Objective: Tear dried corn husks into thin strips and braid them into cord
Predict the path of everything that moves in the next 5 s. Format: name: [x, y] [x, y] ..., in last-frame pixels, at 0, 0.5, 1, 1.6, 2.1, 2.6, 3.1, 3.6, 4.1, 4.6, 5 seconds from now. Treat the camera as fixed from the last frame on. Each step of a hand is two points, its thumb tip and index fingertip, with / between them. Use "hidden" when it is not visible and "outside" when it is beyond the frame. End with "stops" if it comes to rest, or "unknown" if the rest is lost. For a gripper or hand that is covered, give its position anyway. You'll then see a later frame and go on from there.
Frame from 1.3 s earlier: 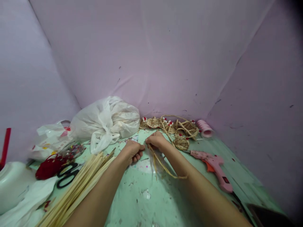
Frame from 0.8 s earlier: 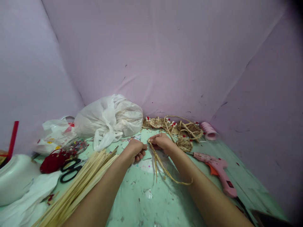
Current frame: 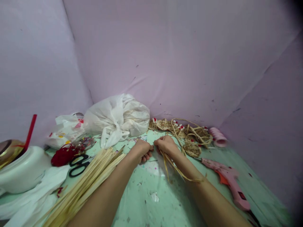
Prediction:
braided corn husk cord with loose ends: [161, 152] [159, 149] [162, 147] [159, 148] [163, 146] [149, 143] [156, 148] [157, 154] [157, 154] [159, 152] [159, 150]
left hand: [152, 149]/[152, 153] [153, 151]/[151, 153] [151, 145]/[152, 143] [150, 146]/[152, 143] [148, 144]/[150, 141] [146, 142]/[148, 139] [154, 142]/[154, 146] [154, 141]/[156, 144] [157, 142]/[158, 144] [157, 145]/[157, 146] [155, 141]/[154, 145]
right hand: [156, 144]/[156, 148] [155, 145]/[155, 147] [154, 141]/[157, 145] [153, 142]/[155, 142] [155, 140]/[158, 143] [148, 148]/[149, 146] [156, 149]/[157, 144] [156, 156]/[155, 153] [156, 148]/[156, 152] [156, 146]/[155, 148] [158, 146]/[157, 149]

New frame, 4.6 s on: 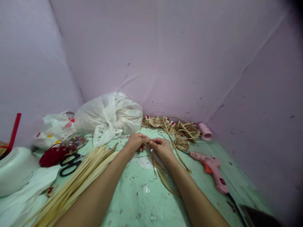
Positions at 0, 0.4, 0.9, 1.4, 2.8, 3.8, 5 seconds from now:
braided corn husk cord with loose ends: [151, 148] [151, 146] [148, 142] [148, 141] [148, 152] [149, 152] hidden
left hand: [150, 141]/[149, 142] [147, 138]/[146, 142] [144, 137]/[147, 135] [144, 141]/[148, 139] [150, 150]/[145, 152] [148, 154]/[145, 154] unknown
right hand: [148, 142]/[148, 144] [150, 142]/[149, 145] [147, 139]/[148, 138] [147, 139]/[146, 137] [150, 150]/[149, 155] [152, 153]/[149, 153] unknown

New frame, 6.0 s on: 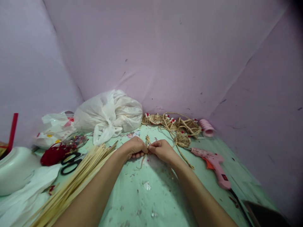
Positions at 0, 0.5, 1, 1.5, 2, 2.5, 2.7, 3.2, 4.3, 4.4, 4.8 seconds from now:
left hand: [148, 152]/[145, 153] [147, 149]/[143, 151] [146, 149]/[144, 149] [146, 148]/[144, 149] [147, 149]/[145, 149] [149, 148]/[146, 149] [148, 148]/[144, 149] [144, 150]/[143, 151] [144, 152]/[144, 153] [143, 152]/[143, 154] [133, 145]/[134, 146]

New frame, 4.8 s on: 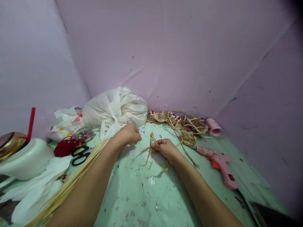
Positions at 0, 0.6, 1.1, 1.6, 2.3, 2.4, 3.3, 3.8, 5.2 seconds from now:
thin corn husk strip: hidden hidden [128, 174] [134, 160] [133, 162] [134, 162] [134, 165] [134, 173] [155, 178]
left hand: [138, 141]/[139, 142] [107, 170]/[109, 169] [140, 158]/[140, 158] [145, 154]/[144, 153] [144, 148]/[146, 149] [142, 149]/[144, 150] [147, 148]/[146, 153] [149, 149]/[148, 152] [153, 146]/[151, 145]

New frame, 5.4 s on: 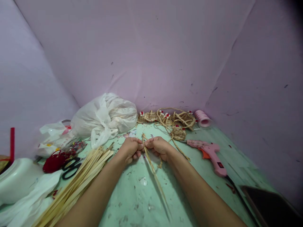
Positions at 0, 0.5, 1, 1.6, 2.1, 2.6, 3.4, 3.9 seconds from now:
thin corn husk strip: [156, 178] [163, 167] [167, 172] [162, 165] [167, 173] [169, 170] [168, 169] [163, 180]
left hand: [144, 146]/[143, 145] [145, 149]/[140, 151] [143, 149]/[139, 149] [141, 149]/[135, 149] [137, 152]/[137, 154] [144, 157]/[143, 155] [141, 152]/[137, 150] [141, 151]/[135, 149]
right hand: [145, 146]/[145, 146] [147, 151]/[144, 151] [148, 152]/[147, 153] [147, 141]/[145, 144] [142, 150]/[141, 153] unknown

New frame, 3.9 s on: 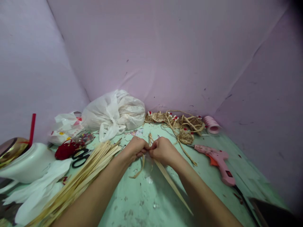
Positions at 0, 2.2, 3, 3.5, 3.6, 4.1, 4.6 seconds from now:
braided corn husk cord with loose ends: [150, 144] [148, 117] [148, 144] [148, 143] [148, 143] [148, 144] [149, 141]
thin corn husk strip: [169, 180] [165, 146] [170, 178] [171, 177] [171, 179] [175, 188] [175, 189]
thin corn husk strip: hidden [133, 175] [132, 173] [133, 173] [133, 173] [137, 177] [129, 185]
left hand: [149, 149]/[144, 146] [146, 155]/[144, 154] [149, 150]/[146, 152] [149, 151]/[148, 153] [149, 151]/[148, 153] [145, 152]/[144, 153] [150, 159]/[148, 159]
right hand: [152, 154]/[151, 155] [140, 111]/[144, 112] [151, 150]/[150, 157] [150, 151]/[149, 154] [151, 151]/[149, 154] stops

